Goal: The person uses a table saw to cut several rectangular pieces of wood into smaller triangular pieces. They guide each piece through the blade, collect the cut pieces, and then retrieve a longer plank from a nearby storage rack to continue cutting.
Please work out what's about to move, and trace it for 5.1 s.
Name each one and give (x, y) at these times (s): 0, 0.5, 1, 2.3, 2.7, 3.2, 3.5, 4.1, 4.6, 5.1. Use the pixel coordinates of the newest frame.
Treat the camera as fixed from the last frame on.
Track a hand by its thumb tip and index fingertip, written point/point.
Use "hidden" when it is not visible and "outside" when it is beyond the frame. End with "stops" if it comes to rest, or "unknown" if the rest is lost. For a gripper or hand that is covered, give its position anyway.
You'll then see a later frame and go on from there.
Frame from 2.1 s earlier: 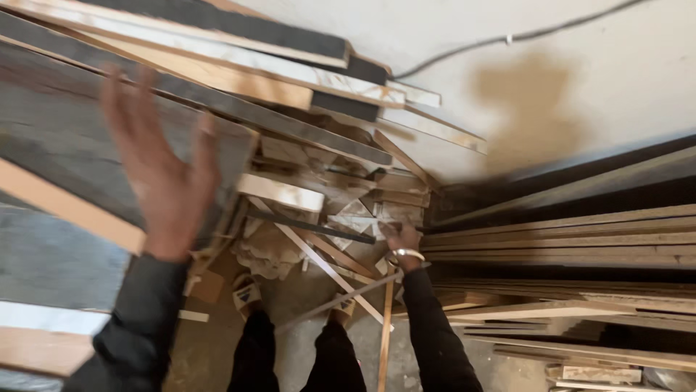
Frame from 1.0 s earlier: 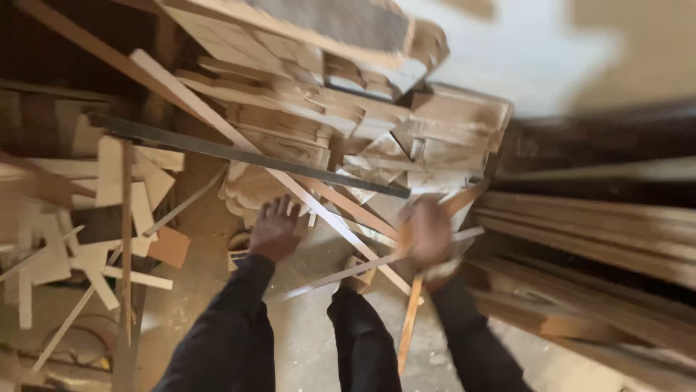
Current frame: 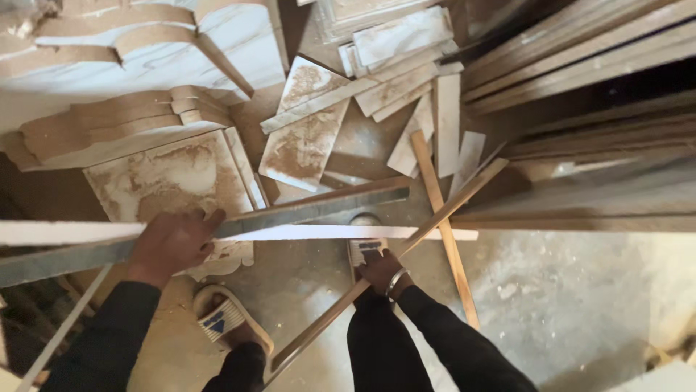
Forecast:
bundle of thin wood strips: (272, 226) (265, 293) (267, 351) outside hidden hidden hidden hidden hidden hidden
left hand: (216, 243)/(224, 211) (221, 273)/(235, 237) (215, 377)/(218, 345) outside unknown
right hand: (360, 277)/(357, 267) (359, 266)/(359, 216) (284, 349)/(287, 306) (448, 380)/(428, 317) unknown

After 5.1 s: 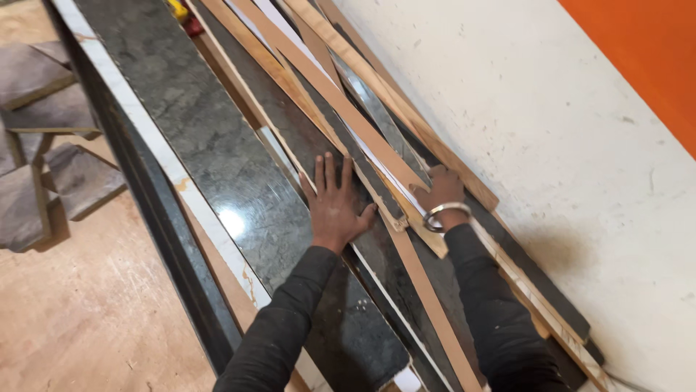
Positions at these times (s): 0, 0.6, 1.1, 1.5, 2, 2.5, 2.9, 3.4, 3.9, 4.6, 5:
wide dark marble-patterned board: (223, 163) (223, 163) (223, 163) (223, 163) (242, 177) (292, 186) (288, 184) (361, 143) (385, 127) (407, 154) (407, 154)
left hand: (374, 206)/(344, 156) (378, 193)/(356, 145) (371, 158)/(352, 135) (313, 212)/(267, 189) (322, 223)/(269, 199) (353, 240)/(303, 216) (279, 208)/(274, 215) (365, 188)/(341, 177) (412, 176)/(353, 143) (378, 181)/(339, 149) outside
right hand: (415, 184)/(434, 173) (403, 126)/(419, 120) (388, 250)/(414, 194) (386, 282)/(412, 226) (338, 335)/(374, 286) (430, 319)/(446, 318) (433, 305)/(449, 322) (505, 261)/(517, 265) (455, 263)/(492, 231) (469, 289)/(503, 263) outside

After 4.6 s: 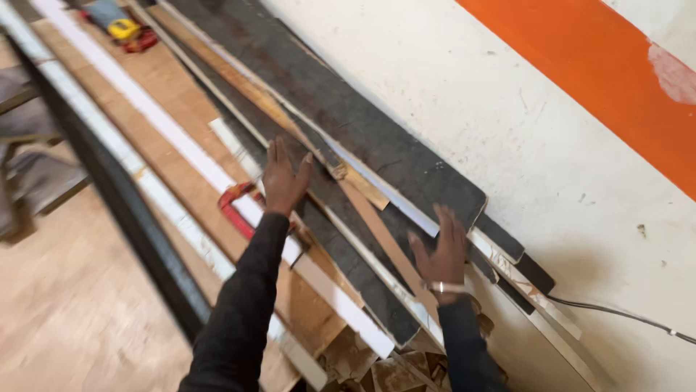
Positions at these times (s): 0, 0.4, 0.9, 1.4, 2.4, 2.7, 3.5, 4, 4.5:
left hand: (316, 150)/(279, 128) (269, 365)/(264, 346) outside unknown
right hand: (412, 235)/(438, 207) outside/(305, 375) outside outside unknown

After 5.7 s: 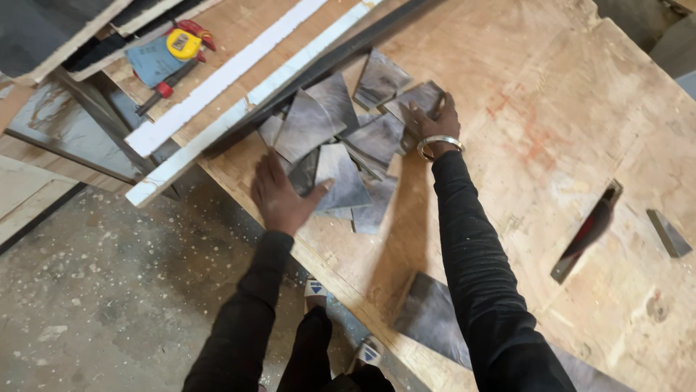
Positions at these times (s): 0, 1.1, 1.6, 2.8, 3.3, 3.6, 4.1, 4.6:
stack of grey angular offcuts: (326, 158) (339, 184) (340, 223) (323, 150) (336, 155) (330, 153) (335, 147) (333, 148)
stack of grey angular offcuts: (419, 107) (365, 139) (379, 172) (374, 255) (392, 232) (432, 175) (381, 81) (418, 111)
left hand: (329, 187)/(268, 150) (340, 181)/(297, 180) (352, 227)/(294, 210) (328, 150)/(295, 127) (341, 148)/(296, 131) (338, 146)/(279, 130) (342, 143)/(295, 127) (339, 136)/(303, 128)
right hand: (404, 98)/(447, 84) (370, 157)/(388, 118) (385, 194)/(387, 174) (387, 275)/(413, 229) (403, 244)/(429, 202) (447, 188)/(444, 162) (394, 91)/(403, 76) (441, 119)/(434, 101)

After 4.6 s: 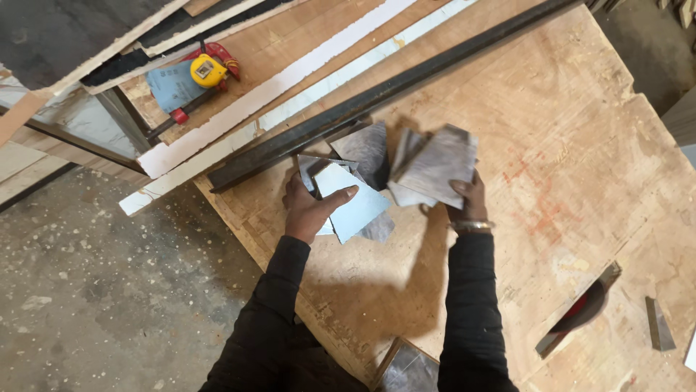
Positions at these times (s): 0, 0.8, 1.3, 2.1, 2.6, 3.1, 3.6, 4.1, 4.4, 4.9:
stack of grey angular offcuts: (346, 200) (340, 219) (323, 231) (307, 244) (252, 287) (209, 275) (229, 250) stops
stack of grey angular offcuts: (435, 167) (366, 167) (348, 179) (342, 198) (283, 234) (222, 244) (244, 224) (251, 225) stops
left hand: (354, 191)/(318, 170) (342, 208)/(284, 196) (320, 232)/(265, 198) (295, 252)/(237, 214) (223, 318)/(151, 301) (182, 280)/(145, 274) (213, 246)/(176, 236) (219, 279)/(214, 269) (232, 300)/(231, 290) (234, 274)/(233, 264)
right hand: (457, 183)/(453, 157) (392, 183)/(381, 150) (362, 207)/(349, 178) (343, 241)/(334, 204) (264, 303)/(257, 252) (193, 275)/(192, 270) (210, 244)/(216, 240) (243, 279)/(246, 270) (248, 323)/(247, 317) (271, 207)/(285, 176)

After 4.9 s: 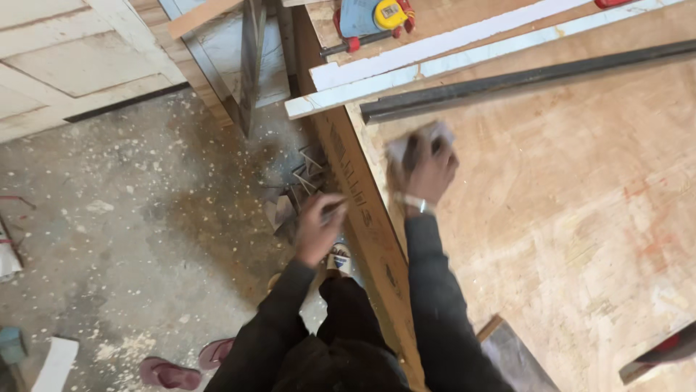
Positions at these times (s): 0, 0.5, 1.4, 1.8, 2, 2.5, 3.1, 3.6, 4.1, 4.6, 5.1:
single grey angular offcut: (419, 150) (279, 214) hidden hidden hidden hidden hidden hidden hidden hidden hidden
long grey-purple laminated plank: (517, 359) (517, 359) (517, 359) outside outside outside outside outside outside outside outside
left hand: (340, 209)/(339, 202) (296, 217)/(299, 212) (419, 378)/(424, 340) outside/(529, 349) (490, 374)/(542, 329) (492, 319)/(546, 273) (539, 356)/(597, 345) (536, 356)/(593, 341) (536, 357)/(591, 340) (540, 358)/(593, 341) (543, 355)/(596, 337)
right hand: (389, 158)/(416, 131) (268, 230)/(277, 203) outside outside outside outside outside outside outside outside outside

